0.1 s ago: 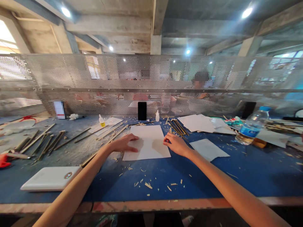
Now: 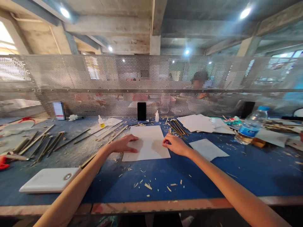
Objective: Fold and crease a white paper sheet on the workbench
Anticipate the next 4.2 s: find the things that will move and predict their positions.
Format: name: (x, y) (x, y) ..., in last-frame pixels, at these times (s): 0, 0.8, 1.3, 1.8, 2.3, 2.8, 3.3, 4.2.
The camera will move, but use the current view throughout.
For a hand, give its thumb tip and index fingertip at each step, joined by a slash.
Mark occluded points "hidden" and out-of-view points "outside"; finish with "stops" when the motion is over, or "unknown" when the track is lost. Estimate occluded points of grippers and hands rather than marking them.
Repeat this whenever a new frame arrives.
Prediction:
right hand: (163, 145)/(164, 146) (161, 152)/(162, 152) (159, 153)/(159, 153) (158, 152)/(159, 153) (158, 152)/(158, 153) stops

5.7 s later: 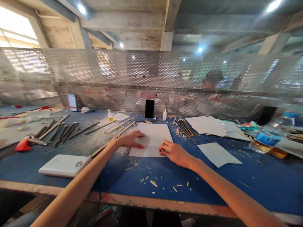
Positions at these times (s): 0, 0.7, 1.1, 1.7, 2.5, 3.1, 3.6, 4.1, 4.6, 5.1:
left hand: (144, 148)/(147, 137) (144, 148)/(147, 137) (144, 148)/(147, 137) (145, 148)/(147, 137) (144, 148)/(147, 137) (144, 149)/(141, 134) (143, 149)/(141, 132) stops

